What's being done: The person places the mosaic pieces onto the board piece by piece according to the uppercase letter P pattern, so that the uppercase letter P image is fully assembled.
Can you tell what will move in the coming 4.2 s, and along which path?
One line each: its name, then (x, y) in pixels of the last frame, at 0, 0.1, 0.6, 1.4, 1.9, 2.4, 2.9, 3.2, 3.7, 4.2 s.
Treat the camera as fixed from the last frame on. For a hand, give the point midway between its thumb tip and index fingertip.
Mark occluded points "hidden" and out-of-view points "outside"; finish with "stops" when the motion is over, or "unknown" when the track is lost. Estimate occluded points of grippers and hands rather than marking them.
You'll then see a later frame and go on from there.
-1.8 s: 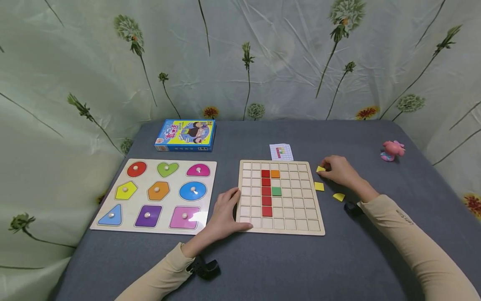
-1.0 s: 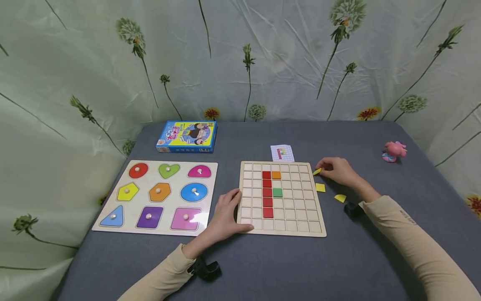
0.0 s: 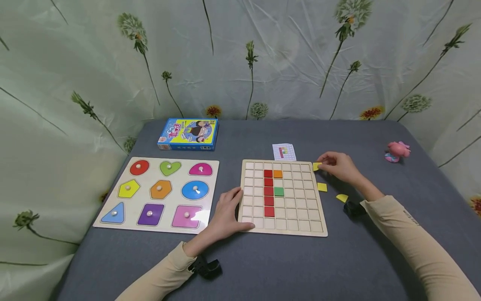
yellow quarter-circle tile: (316, 166) (316, 166) (311, 168) (304, 168) (299, 170) (295, 170) (291, 171) (290, 172) (288, 174) (287, 174)
right hand: (317, 165) (317, 164) (311, 163) (302, 164) (297, 165) (293, 165) (288, 167) (287, 168) (284, 169) (284, 170)

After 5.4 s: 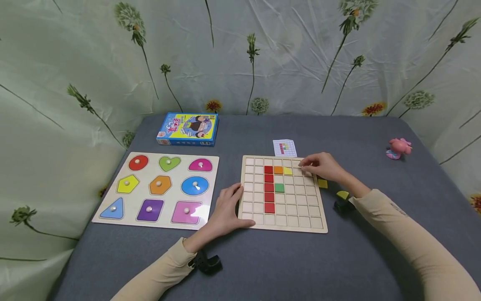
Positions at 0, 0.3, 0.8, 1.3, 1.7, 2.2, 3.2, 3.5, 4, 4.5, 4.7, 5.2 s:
yellow square tile: (322, 183) (322, 183) (322, 183) (322, 183) (322, 183) (323, 183) (322, 182) (319, 182) (313, 182) (309, 181) (307, 180) (300, 179)
right hand: (300, 168) (305, 172) (312, 176) (319, 178) (321, 182) (322, 185) (321, 184) (318, 185) (311, 183) (307, 182) (304, 182) (298, 181)

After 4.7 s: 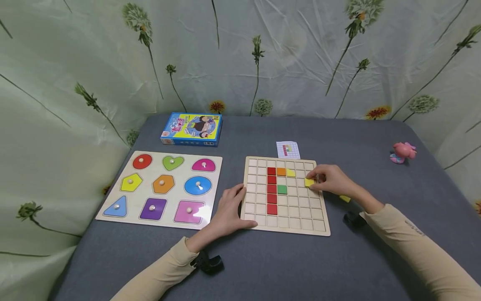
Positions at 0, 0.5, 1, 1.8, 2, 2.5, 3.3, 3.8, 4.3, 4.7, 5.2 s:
yellow square tile: (310, 182) (303, 181) (299, 182) (292, 181) stops
right hand: (307, 184) (301, 183) (298, 184) (291, 182) (290, 182) (302, 179) (325, 184) (334, 190) (342, 197) (338, 197) (334, 197)

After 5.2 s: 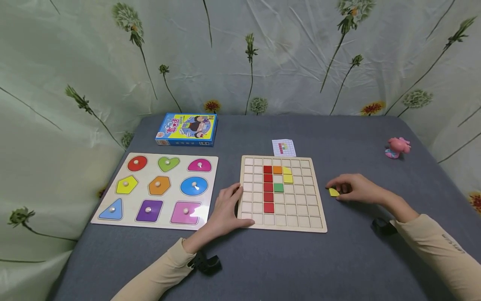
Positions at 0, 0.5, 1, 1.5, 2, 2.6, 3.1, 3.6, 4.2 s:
yellow quarter-circle tile: (334, 192) (334, 191) (334, 191) (330, 191) (319, 190) (304, 190) (297, 190) (293, 190) hidden
right hand: (330, 194) (331, 193) (332, 193) (327, 193) (316, 193) (301, 194) (293, 193) (291, 194) unknown

